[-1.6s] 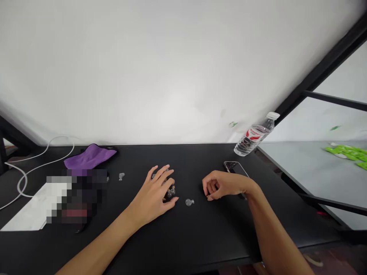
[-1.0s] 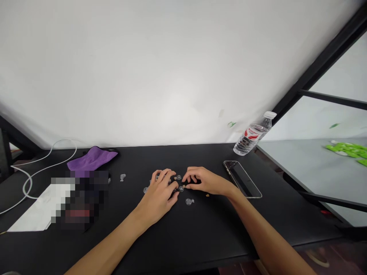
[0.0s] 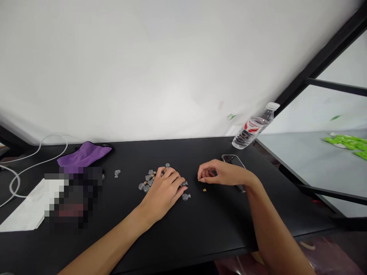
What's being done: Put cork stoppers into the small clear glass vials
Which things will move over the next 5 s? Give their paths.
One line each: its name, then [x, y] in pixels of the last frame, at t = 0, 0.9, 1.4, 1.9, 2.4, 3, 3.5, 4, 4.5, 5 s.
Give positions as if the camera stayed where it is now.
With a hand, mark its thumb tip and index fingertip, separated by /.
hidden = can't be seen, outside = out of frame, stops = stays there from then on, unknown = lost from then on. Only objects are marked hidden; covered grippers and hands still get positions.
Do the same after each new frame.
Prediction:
small clear glass vial: hidden hidden [177, 175] [176, 173] [183, 181] [185, 183] [185, 183] [185, 183] [185, 183] hidden
small clear glass vial: hidden hidden hidden hidden hidden hidden [170, 172] [180, 174] [181, 175] [184, 179]
small cork stopper: [199, 180] [207, 187] stops
small cork stopper: hidden hidden [180, 177] [178, 173] [189, 171] [205, 185] stops
left hand: [186, 185]/[186, 182] [176, 177]/[180, 172] [175, 177]/[181, 178] [175, 175]/[179, 175] [181, 181]/[182, 180] [179, 176]/[179, 176] [172, 172]/[176, 170] [183, 175]/[183, 171] [179, 178]/[181, 173] [182, 182]/[183, 179]
right hand: [200, 181]/[200, 182] [211, 190]/[209, 186] [184, 175]/[181, 168] [180, 177]/[177, 170] [191, 174]/[188, 169] [202, 177]/[198, 175] [190, 168]/[189, 169] [183, 169]/[182, 178] [184, 172]/[185, 178] [187, 175]/[192, 183]

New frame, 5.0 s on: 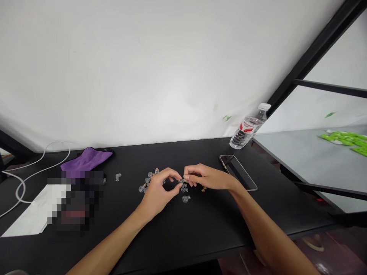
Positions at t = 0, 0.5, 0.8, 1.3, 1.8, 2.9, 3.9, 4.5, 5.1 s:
small clear glass vial: [182, 181] [182, 182] [184, 190] [185, 194] [181, 189] [183, 196] stops
small clear glass vial: hidden hidden hidden hidden hidden [162, 179] [165, 175] [167, 176] [177, 180]
small cork stopper: [184, 179] [184, 179] [195, 171] [201, 181] [195, 183] hidden hidden hidden hidden
small cork stopper: hidden hidden hidden hidden hidden hidden [169, 173] [178, 169] [201, 186]
left hand: [180, 184]/[181, 181] [180, 184]/[182, 181] [182, 192]/[184, 189] [186, 196]/[189, 194] [179, 185]/[181, 189] [169, 177]/[169, 176] [167, 175]/[171, 175] [172, 177]/[172, 177] [178, 180]/[180, 179]
right hand: [185, 177]/[190, 184] [185, 178]/[190, 185] [194, 171]/[198, 175] [201, 182]/[205, 183] [194, 185]/[195, 185] [181, 176]/[180, 180] [168, 171]/[172, 174] [180, 168]/[182, 173] [200, 186]/[202, 185]

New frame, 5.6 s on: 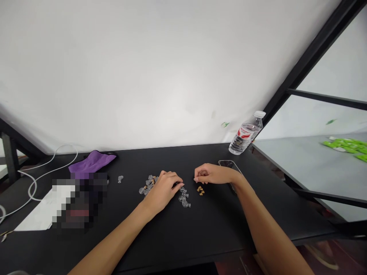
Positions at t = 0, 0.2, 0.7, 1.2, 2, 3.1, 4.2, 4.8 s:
small clear glass vial: hidden hidden [161, 183] [173, 181] [175, 181] [173, 191] stops
small cork stopper: hidden hidden hidden [177, 178] [178, 179] [199, 184] stops
left hand: [184, 183]/[185, 185] [183, 182]/[186, 183] [166, 184]/[163, 182] [176, 183]/[177, 181] [178, 184]/[178, 183] [169, 182]/[169, 182] [162, 170]/[164, 172] [159, 168]/[161, 171]
right hand: [194, 181]/[198, 184] [194, 181]/[200, 186] [183, 168]/[191, 175] [176, 176]/[180, 183] [176, 178]/[183, 183] [197, 183]/[201, 184] [186, 160]/[193, 169] [185, 161]/[192, 170]

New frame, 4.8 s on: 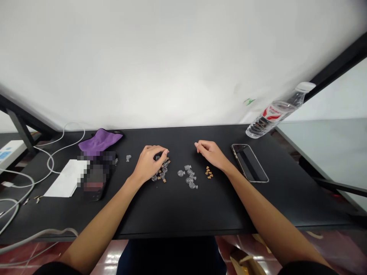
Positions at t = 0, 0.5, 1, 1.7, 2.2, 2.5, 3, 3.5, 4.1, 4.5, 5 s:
small clear glass vial: hidden hidden [165, 162] [168, 156] [181, 164] [183, 165] [181, 170] [181, 179] stops
small clear glass vial: hidden hidden hidden hidden hidden hidden hidden hidden hidden [164, 163] [183, 163]
small cork stopper: hidden hidden hidden [171, 155] [184, 162] [186, 164] [200, 155] [207, 166] [207, 166] [207, 166] hidden
left hand: [167, 151]/[169, 154] [172, 162]/[172, 161] [171, 163]/[170, 162] [169, 157]/[170, 154] [181, 167]/[185, 163] [182, 167]/[187, 165] [182, 172]/[185, 170] [186, 184]/[186, 180] [168, 161]/[167, 162] [170, 162]/[167, 164] [182, 165]/[185, 165]
right hand: [195, 144]/[201, 154] [194, 144]/[200, 154] [195, 144]/[200, 154] [194, 146]/[199, 155] [183, 159]/[187, 165] [185, 158]/[189, 166] [199, 155]/[202, 158] [205, 166]/[209, 167] [200, 157]/[204, 161] [198, 155]/[202, 159] [187, 164]/[188, 167]

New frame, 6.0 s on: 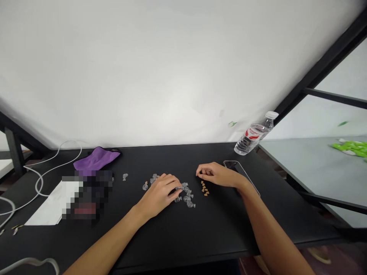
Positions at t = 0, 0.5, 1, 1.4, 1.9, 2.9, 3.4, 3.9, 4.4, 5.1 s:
small clear glass vial: hidden hidden hidden [153, 175] [161, 174] [175, 182] [174, 184] [173, 182] [174, 182] [177, 183]
small cork stopper: hidden hidden hidden hidden [165, 172] [201, 172] [201, 176] stops
left hand: [181, 190]/[183, 190] [183, 195]/[183, 192] [162, 174]/[164, 176] [156, 173]/[159, 175] [164, 173]/[163, 174] [176, 182]/[177, 181] [175, 183]/[176, 184] [173, 181]/[175, 181] [174, 182]/[177, 180] [174, 183]/[179, 181]
right hand: [198, 175]/[199, 179] [199, 174]/[203, 178] [195, 168]/[198, 173] [195, 168]/[197, 173] [191, 167]/[193, 172] [200, 172]/[204, 174] [199, 174]/[202, 176] [199, 173]/[202, 178] stops

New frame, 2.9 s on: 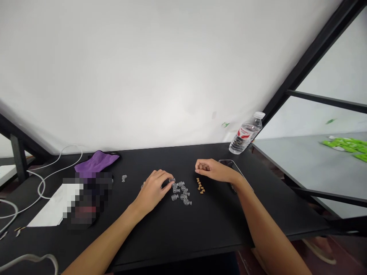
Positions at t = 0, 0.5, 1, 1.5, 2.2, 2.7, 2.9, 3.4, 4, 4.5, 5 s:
small clear glass vial: hidden hidden hidden hidden hidden hidden hidden [157, 183] [169, 179] [175, 179] [171, 180]
small cork stopper: hidden hidden hidden hidden hidden hidden hidden hidden [172, 179] [178, 178] [193, 169]
left hand: [172, 181]/[173, 180] [172, 182]/[173, 183] [170, 181]/[172, 181] [171, 181]/[174, 180] [171, 183]/[176, 180] [168, 180]/[174, 178] [160, 174]/[164, 175] [163, 188]/[162, 185] [171, 180]/[172, 179] [175, 181]/[175, 180] [170, 182]/[171, 181]
right hand: [195, 171]/[200, 173] [195, 173]/[198, 175] [195, 172]/[198, 176] [195, 173]/[198, 178] [194, 173]/[197, 178] [193, 174]/[198, 178] [193, 171]/[197, 175] [192, 169]/[195, 174] [181, 173]/[182, 178] [177, 178]/[183, 186] [193, 169]/[199, 174]

